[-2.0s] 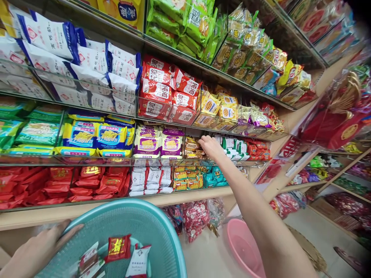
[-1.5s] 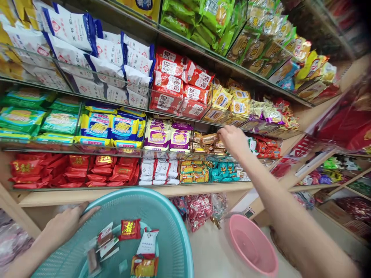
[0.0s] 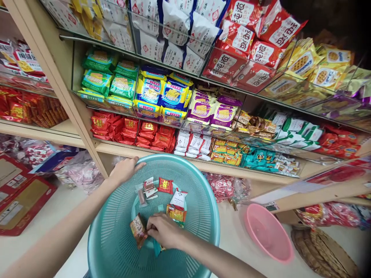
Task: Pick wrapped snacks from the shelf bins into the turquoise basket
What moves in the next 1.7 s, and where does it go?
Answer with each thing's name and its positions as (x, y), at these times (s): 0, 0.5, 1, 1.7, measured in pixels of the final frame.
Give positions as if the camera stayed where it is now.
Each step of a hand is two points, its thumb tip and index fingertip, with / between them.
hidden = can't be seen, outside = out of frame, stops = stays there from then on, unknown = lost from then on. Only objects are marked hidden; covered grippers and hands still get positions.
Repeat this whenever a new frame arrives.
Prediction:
turquoise plastic basket: (154, 228) (153, 218) stops
left hand: (144, 163)/(137, 163) (142, 162)/(138, 154) (153, 193)/(164, 176) (151, 195)/(162, 178)
right hand: (149, 232)/(147, 235) (150, 234)/(150, 230) (165, 204)/(160, 199) (165, 214)/(159, 207)

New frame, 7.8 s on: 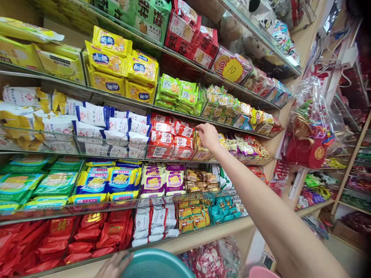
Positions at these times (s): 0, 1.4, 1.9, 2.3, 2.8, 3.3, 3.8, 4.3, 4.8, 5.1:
long red snack packet with white label: (185, 130) (185, 131) (186, 128) (193, 128) (177, 220) outside outside outside outside outside
right hand: (201, 130)/(196, 128) (197, 127)/(196, 128) (200, 119)/(198, 121) (205, 117)/(204, 119) (187, 196)/(186, 198) (156, 251)/(158, 252) (139, 262)/(140, 263) (143, 251)/(137, 242) outside/(141, 259) outside

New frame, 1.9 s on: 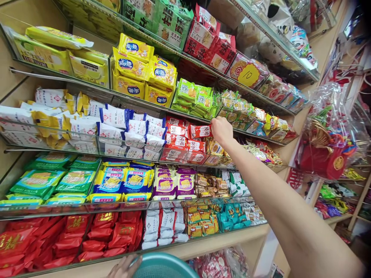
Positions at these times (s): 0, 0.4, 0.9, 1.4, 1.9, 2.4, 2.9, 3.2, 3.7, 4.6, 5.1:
long red snack packet with white label: (201, 131) (208, 132) (196, 226) outside outside outside outside outside outside outside outside
right hand: (215, 123)/(212, 125) (222, 121)/(219, 123) (205, 200)/(203, 202) (173, 255)/(174, 257) (154, 265)/(154, 266) (156, 253)/(150, 244) outside/(154, 262) outside outside outside outside

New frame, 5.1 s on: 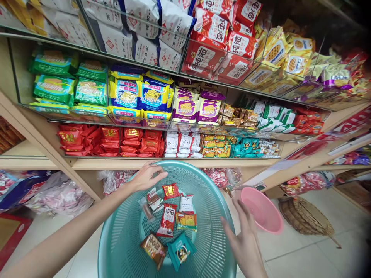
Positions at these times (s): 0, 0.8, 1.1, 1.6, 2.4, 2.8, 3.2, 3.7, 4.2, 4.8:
turquoise plastic basket: (167, 229) (166, 230) (165, 228) (168, 230) (156, 228) (155, 234) stops
brown and gold snack packet: (154, 249) (154, 249) (154, 249) (154, 249) (154, 249) (154, 249) (142, 246) (136, 243) stops
left hand: (166, 174)/(162, 179) (170, 198)/(176, 186) (169, 196)/(174, 182) (155, 174)/(154, 164) (156, 172)/(158, 159) (154, 175)/(157, 160) stops
right hand: (221, 217)/(229, 200) (225, 225)/(228, 211) (225, 223)/(228, 209) (222, 213)/(223, 198) (211, 205)/(213, 188) (183, 234)/(179, 228) (142, 273)/(150, 233) (137, 256)/(142, 245) (145, 211)/(153, 203) (159, 196)/(153, 184)

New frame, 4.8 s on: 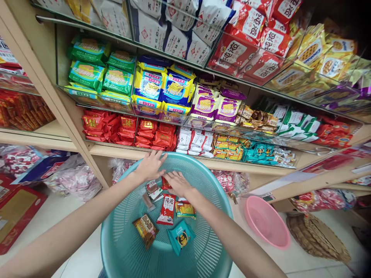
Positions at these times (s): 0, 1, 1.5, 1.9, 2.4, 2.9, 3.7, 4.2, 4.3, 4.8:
teal snack packet: (181, 237) (181, 237) (181, 237) (181, 237) (177, 240) (173, 241) (181, 235) stops
orange and green snack packet: (185, 209) (185, 209) (185, 209) (185, 209) (185, 209) (185, 209) (182, 211) (184, 216) stops
right hand: (168, 188)/(163, 176) (157, 198)/(156, 177) (163, 228)/(163, 197) (159, 222)/(163, 199) (184, 254)/(179, 227) (171, 253)/(175, 225) (186, 224)/(187, 208) (182, 202)/(184, 188) (182, 203)/(184, 188) (181, 197)/(185, 185)

